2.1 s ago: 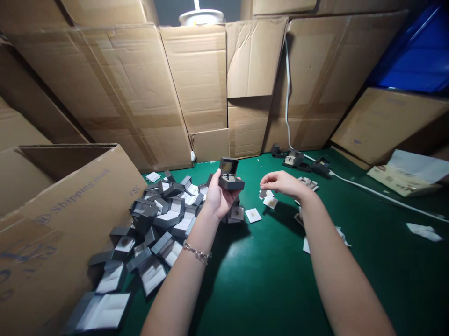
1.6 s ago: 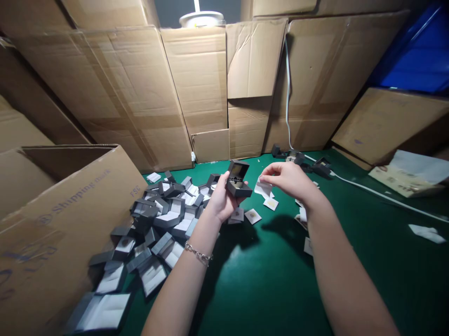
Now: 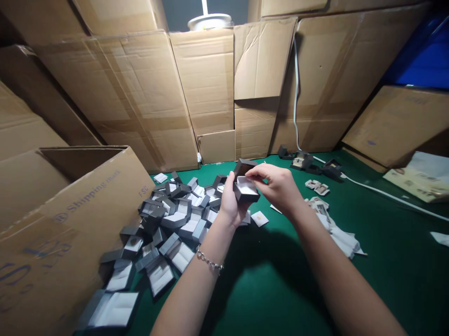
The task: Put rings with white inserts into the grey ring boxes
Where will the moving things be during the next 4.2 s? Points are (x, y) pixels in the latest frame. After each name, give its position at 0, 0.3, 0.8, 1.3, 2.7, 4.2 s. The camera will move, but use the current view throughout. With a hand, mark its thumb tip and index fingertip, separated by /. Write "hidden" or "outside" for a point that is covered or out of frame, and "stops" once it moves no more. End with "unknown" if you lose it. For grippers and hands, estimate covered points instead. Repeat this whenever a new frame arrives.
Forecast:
grey hinged ring box: (245, 184) (244, 183) (247, 185) (251, 184) (251, 190) (250, 186)
white square lid liner: (246, 186) (243, 186) (246, 186) (249, 186) hidden (270, 196)
left hand: (232, 174)/(247, 174) (230, 174)/(245, 172) (235, 177)/(250, 175) (237, 175)/(252, 176) (257, 195)/(254, 190) (259, 202)/(248, 174)
right hand: (250, 178)/(245, 177) (247, 175)/(245, 175) (248, 175)/(247, 175) (247, 176)/(250, 162) (251, 187)/(243, 184) (275, 199)/(271, 201)

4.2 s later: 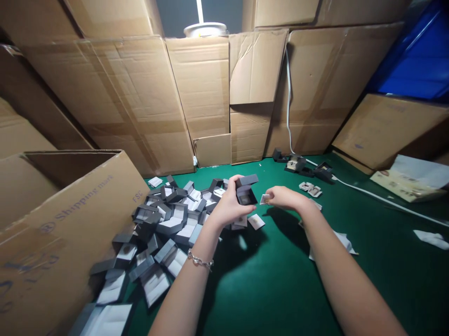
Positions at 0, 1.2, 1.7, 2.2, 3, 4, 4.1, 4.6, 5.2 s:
grey hinged ring box: (246, 190) (236, 181) (243, 184) (242, 183) (256, 195) (251, 196) (250, 195) (245, 190) (246, 189)
white square lid liner: (265, 199) (258, 182) (250, 186) hidden hidden hidden hidden hidden hidden
white ring insert: (311, 189) (311, 189) (311, 189) (311, 189) (311, 189) (311, 189) (311, 189) (273, 177) (261, 175)
left hand: (255, 206)/(244, 178) (253, 191)/(230, 172) (255, 197)/(238, 176) (251, 197)/(236, 175) (255, 196)/(252, 185) (250, 194)/(250, 188) (247, 193)/(248, 187) (244, 192)/(242, 183) (248, 197)/(250, 184)
right hand: (271, 202)/(267, 203) (260, 188)/(255, 174) (253, 187)/(247, 188) (246, 188)/(245, 187) (258, 184)/(249, 175) unknown

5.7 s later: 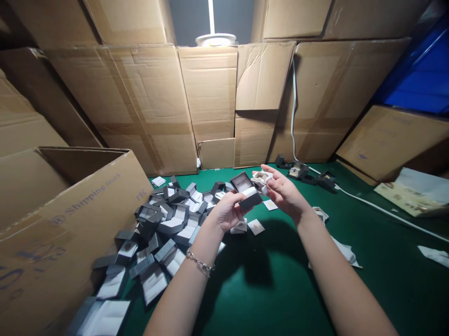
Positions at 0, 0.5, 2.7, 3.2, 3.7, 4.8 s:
grey hinged ring box: (246, 191) (246, 192) (243, 187) (242, 185) (244, 185) (240, 184)
white ring insert: (262, 180) (265, 181) (258, 189) (257, 191) (255, 191) (251, 188)
left hand: (245, 199)/(251, 191) (248, 199)/(247, 187) (245, 186)/(231, 177) (244, 184)/(231, 177) (247, 185)/(233, 178) (238, 180)/(228, 174)
right hand: (267, 181)/(260, 166) (265, 179)/(268, 164) (254, 194)/(249, 167) (251, 197)/(244, 172) (251, 197)/(246, 172) (252, 198)/(248, 175)

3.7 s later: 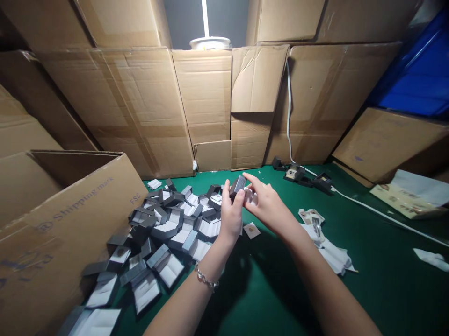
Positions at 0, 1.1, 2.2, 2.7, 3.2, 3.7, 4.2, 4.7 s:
grey hinged ring box: (239, 189) (235, 187) hidden (230, 186) (234, 188) (236, 191) stops
white ring insert: (248, 195) (245, 192) (242, 192) (238, 191) (240, 195) (232, 197) stops
left hand: (241, 189)/(228, 181) (233, 183)/(223, 177) unknown
right hand: (246, 201)/(241, 175) (247, 202)/(243, 178) (240, 199)/(239, 182) (238, 199)/(237, 183) (237, 198)/(237, 187) (235, 198)/(231, 194) (235, 199)/(230, 197) (238, 200)/(234, 199)

